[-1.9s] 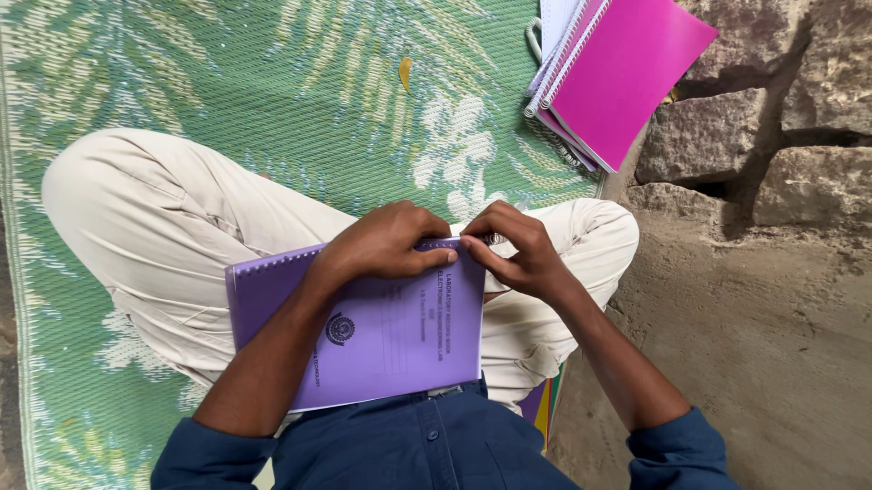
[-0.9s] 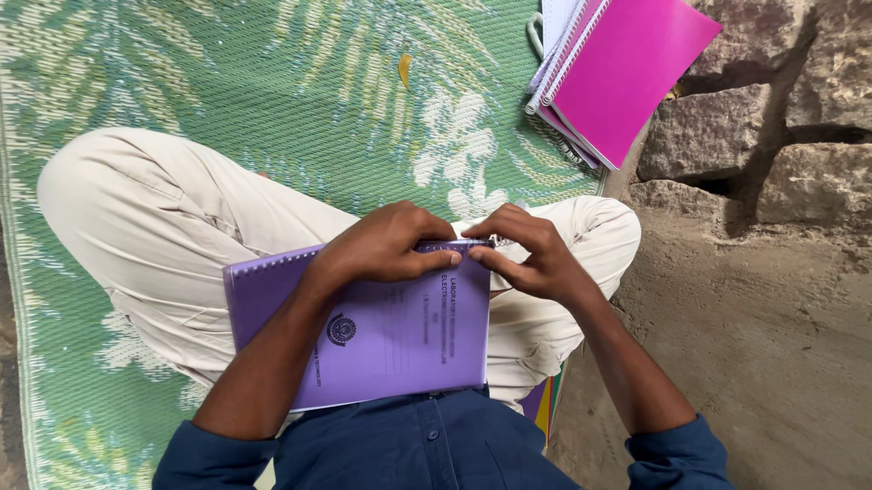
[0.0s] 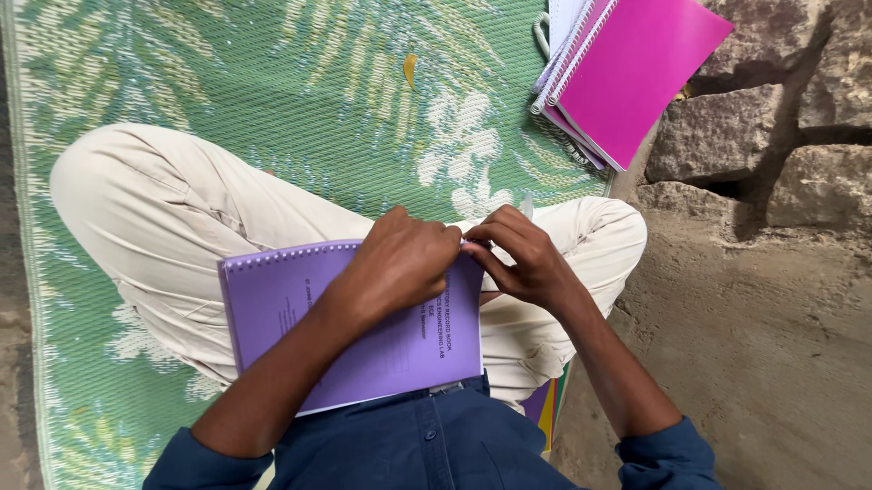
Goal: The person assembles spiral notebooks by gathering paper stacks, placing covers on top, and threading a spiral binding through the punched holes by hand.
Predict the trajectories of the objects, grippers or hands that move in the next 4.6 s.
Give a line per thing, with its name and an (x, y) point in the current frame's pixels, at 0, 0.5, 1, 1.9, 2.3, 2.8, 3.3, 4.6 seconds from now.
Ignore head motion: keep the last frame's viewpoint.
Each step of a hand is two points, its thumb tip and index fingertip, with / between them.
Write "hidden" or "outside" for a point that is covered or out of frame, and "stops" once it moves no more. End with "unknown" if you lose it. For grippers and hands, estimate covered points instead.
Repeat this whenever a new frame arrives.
purple-covered lab record book: (354, 323) (363, 326) (360, 325) (359, 329) (359, 331) (361, 331) (358, 328) (343, 287)
clear plastic spiral binding coil: (515, 225) (526, 226) (530, 223) (525, 226) (525, 226) (525, 226) (525, 225) (482, 201)
left hand: (447, 260)/(442, 253) (453, 265)/(451, 253) (452, 262)/(450, 249) (449, 270)/(450, 248) (445, 269)/(450, 250) (442, 268)/(444, 253) (450, 262)/(442, 249) (419, 212)/(418, 188)
right hand: (466, 251)/(471, 237) (468, 266)/(469, 250) (468, 263)/(473, 248) (464, 262)/(462, 249) (462, 265)/(456, 250) (462, 266)/(455, 253) (465, 252)/(466, 249) (446, 202)/(437, 188)

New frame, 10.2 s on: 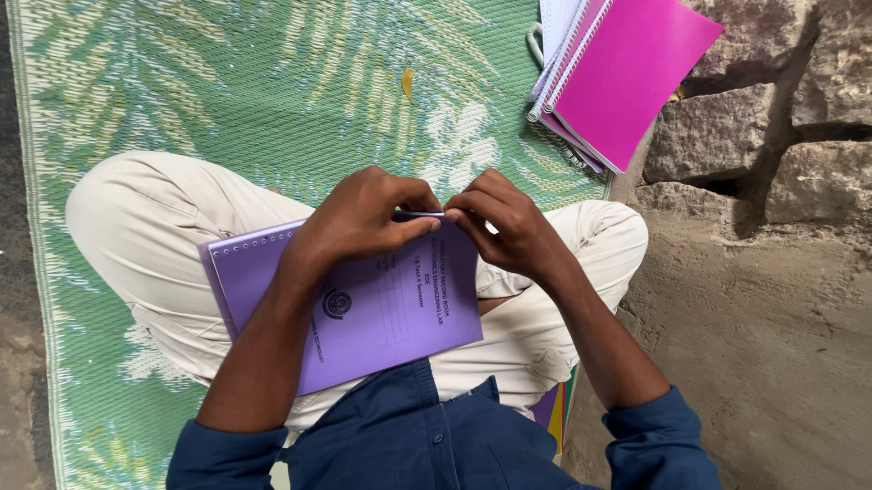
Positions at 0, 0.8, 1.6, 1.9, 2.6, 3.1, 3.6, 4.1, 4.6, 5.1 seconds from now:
clear plastic spiral binding coil: (490, 226) (516, 209) (513, 218) (513, 218) (491, 233) (481, 201) (486, 209) (482, 207) (484, 208) (477, 199)
left hand: (433, 231)/(434, 212) (432, 240)/(428, 221) (430, 247)/(430, 226) (433, 245)/(433, 229) (437, 233)/(427, 213) (436, 220)/(422, 212) (438, 219)/(431, 208) (431, 219)/(425, 205) stops
right hand: (448, 217)/(453, 210) (450, 238)/(458, 223) (456, 244)/(453, 231) (459, 245)/(457, 236) (458, 231)/(462, 215) (450, 218)/(445, 198) (452, 219)/(450, 202) (444, 211)/(446, 201) (448, 202)/(449, 199) (442, 211)/(451, 195)

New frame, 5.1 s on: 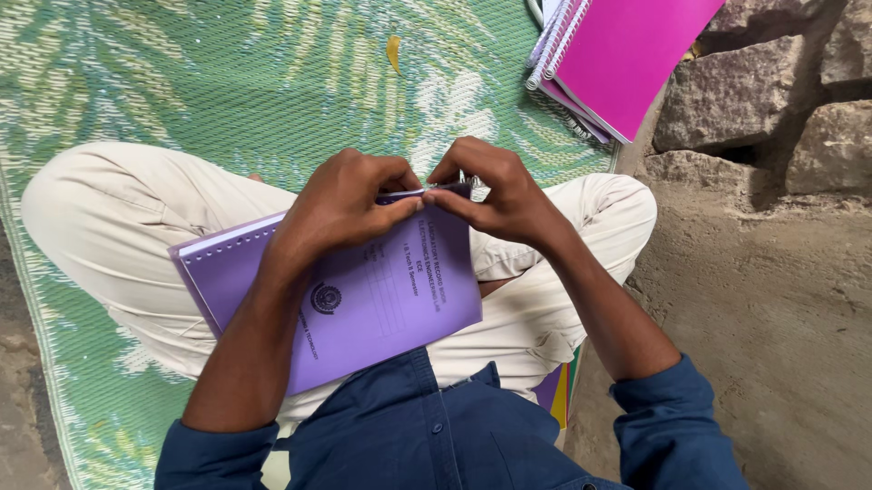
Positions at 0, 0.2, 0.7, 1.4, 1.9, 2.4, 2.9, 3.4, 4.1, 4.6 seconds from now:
clear plastic spiral binding coil: (465, 184) (466, 185) (470, 192) (470, 195) (464, 184) (467, 188) (460, 189) (500, 169) (466, 184) (462, 187)
left hand: (416, 206)/(412, 188) (416, 209)/(413, 192) (410, 206)/(411, 190) (404, 207)/(413, 190) (407, 204)/(403, 190) (408, 205)/(406, 191) (402, 214)/(400, 190) (397, 210)/(397, 193) (405, 212)/(401, 192) (401, 219)/(398, 197)
right hand: (428, 198)/(437, 180) (437, 208)/(433, 182) (433, 197)/(428, 187) (433, 210)/(423, 201) (432, 197)/(423, 181) (424, 190)/(421, 184) (423, 203)/(414, 185) (420, 206)/(417, 196) (424, 207)/(421, 179) (420, 196)/(417, 185)

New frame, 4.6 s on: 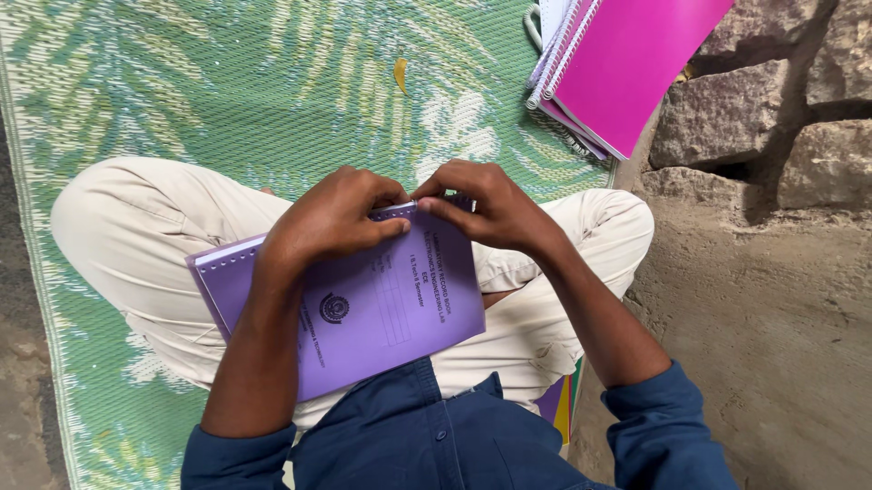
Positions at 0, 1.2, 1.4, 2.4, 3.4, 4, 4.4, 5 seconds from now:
clear plastic spiral binding coil: (463, 200) (514, 196) (514, 194) (484, 206) (487, 204) (505, 188) stops
left hand: (403, 231)/(400, 209) (400, 225)/(395, 209) (401, 225)/(392, 207) (405, 229)/(400, 210) (398, 224)/(382, 208) stops
right hand: (422, 209)/(419, 198) (415, 215)/(421, 207) (420, 217)/(422, 206) (428, 209)/(425, 201) (418, 211)/(409, 196) (420, 224)/(403, 179) (417, 218)/(412, 196) (420, 211)/(409, 199)

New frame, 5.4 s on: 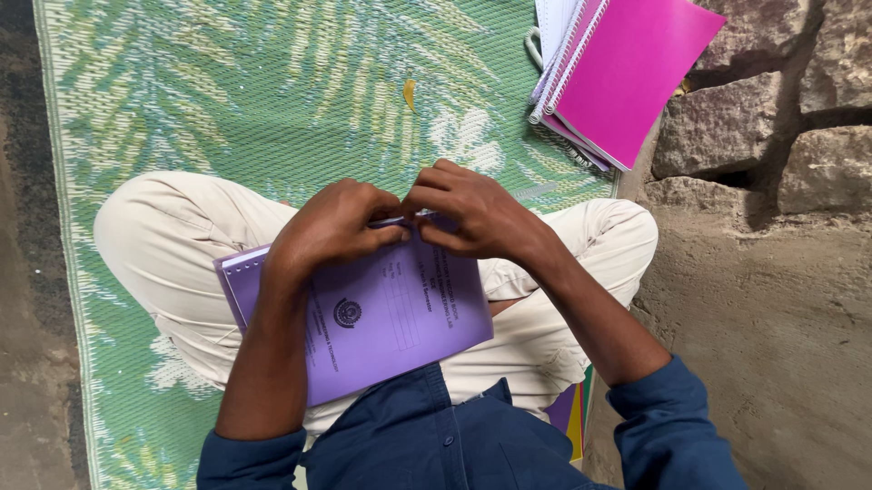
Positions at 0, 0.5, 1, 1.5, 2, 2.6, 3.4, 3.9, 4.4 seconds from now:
clear plastic spiral binding coil: (512, 199) (509, 201) (490, 207) (493, 206) (508, 200) (489, 205) (506, 199) stops

